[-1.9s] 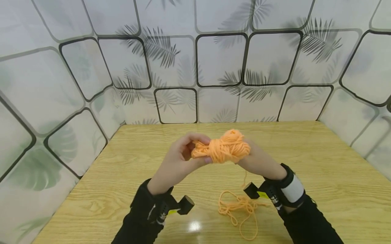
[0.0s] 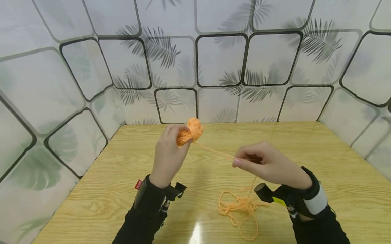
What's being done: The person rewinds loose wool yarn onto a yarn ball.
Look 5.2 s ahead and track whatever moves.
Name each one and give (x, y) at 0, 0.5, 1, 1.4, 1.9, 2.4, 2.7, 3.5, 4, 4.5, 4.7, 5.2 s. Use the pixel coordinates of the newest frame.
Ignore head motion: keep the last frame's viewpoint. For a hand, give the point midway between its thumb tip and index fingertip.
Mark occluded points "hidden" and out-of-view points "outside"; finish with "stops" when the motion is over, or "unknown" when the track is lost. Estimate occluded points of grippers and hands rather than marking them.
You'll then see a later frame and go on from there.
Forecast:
orange yarn ball with loose strand: (191, 131) (203, 147) (220, 182) (225, 183) (212, 139) (205, 137) (206, 141) (216, 168) (228, 186) (219, 151) (214, 142) (202, 130)
left hand: (191, 136) (202, 152) (217, 182) (215, 179) (202, 144) (201, 142) (203, 146) (216, 172) (218, 180) (206, 152) (203, 143) (195, 132)
right hand: (235, 165) (244, 147) (246, 136) (234, 140) (212, 165) (215, 172) (225, 166) (243, 150) (237, 149) unknown

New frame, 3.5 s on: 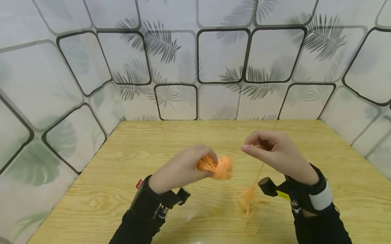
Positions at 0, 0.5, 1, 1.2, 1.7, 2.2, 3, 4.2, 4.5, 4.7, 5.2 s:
orange yarn ball with loose strand: (217, 167) (229, 185) (220, 150) (215, 140) (203, 128) (197, 129) (206, 147) (217, 144) (212, 134) (211, 132) (213, 141)
left hand: (216, 170) (219, 180) (207, 150) (204, 141) (196, 130) (194, 131) (205, 150) (205, 145) (203, 138) (204, 138) (209, 146)

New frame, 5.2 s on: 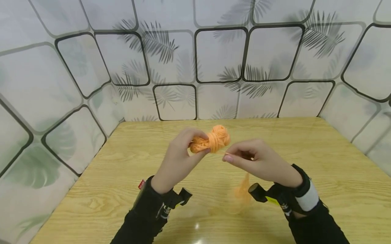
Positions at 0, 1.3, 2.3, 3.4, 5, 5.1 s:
orange yarn ball with loose strand: (211, 140) (230, 169) (211, 134) (209, 142) (218, 147) (214, 140)
left hand: (208, 145) (217, 168) (206, 140) (206, 146) (205, 148) (202, 142)
right hand: (226, 160) (231, 149) (217, 161) (244, 149) unknown

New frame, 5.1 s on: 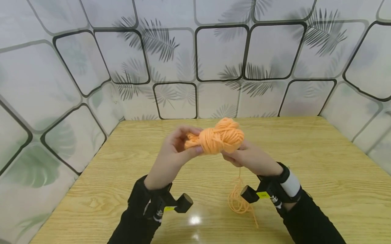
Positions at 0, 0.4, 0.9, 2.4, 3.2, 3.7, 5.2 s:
orange yarn ball with loose strand: (215, 139) (203, 124) (196, 122) (210, 152) (233, 185) (220, 145) (226, 180)
left hand: (203, 141) (194, 130) (191, 127) (209, 154) (222, 181) (206, 147) (221, 179)
right hand: (218, 151) (210, 161) (215, 170) (250, 144) (240, 136) unknown

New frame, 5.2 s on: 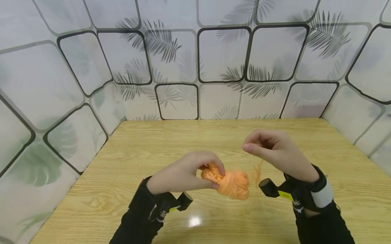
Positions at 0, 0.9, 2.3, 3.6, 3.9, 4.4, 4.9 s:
orange yarn ball with loose strand: (227, 182) (221, 150) (211, 145) (224, 163) (215, 144) (204, 127) (201, 131)
left hand: (222, 181) (206, 152) (207, 149) (209, 162) (201, 145) (197, 133) (198, 135)
right hand: (244, 148) (219, 157) (246, 158) (226, 158) (220, 154) (216, 163) (228, 159)

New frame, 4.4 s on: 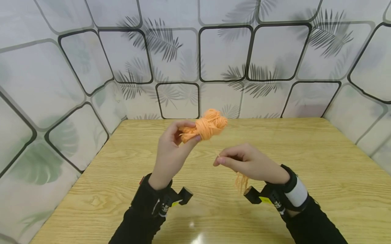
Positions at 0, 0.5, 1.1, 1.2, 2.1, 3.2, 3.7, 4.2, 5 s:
orange yarn ball with loose strand: (205, 127) (202, 131) (209, 152) (211, 156) (230, 173) (203, 128) (198, 127) (200, 133) (226, 183)
left hand: (198, 132) (199, 135) (208, 154) (209, 158) (217, 170) (198, 132) (193, 130) (197, 136) (221, 180)
right hand: (217, 162) (229, 158) (250, 150) (253, 149) (243, 146) (223, 167) (230, 166) (246, 156) (254, 136)

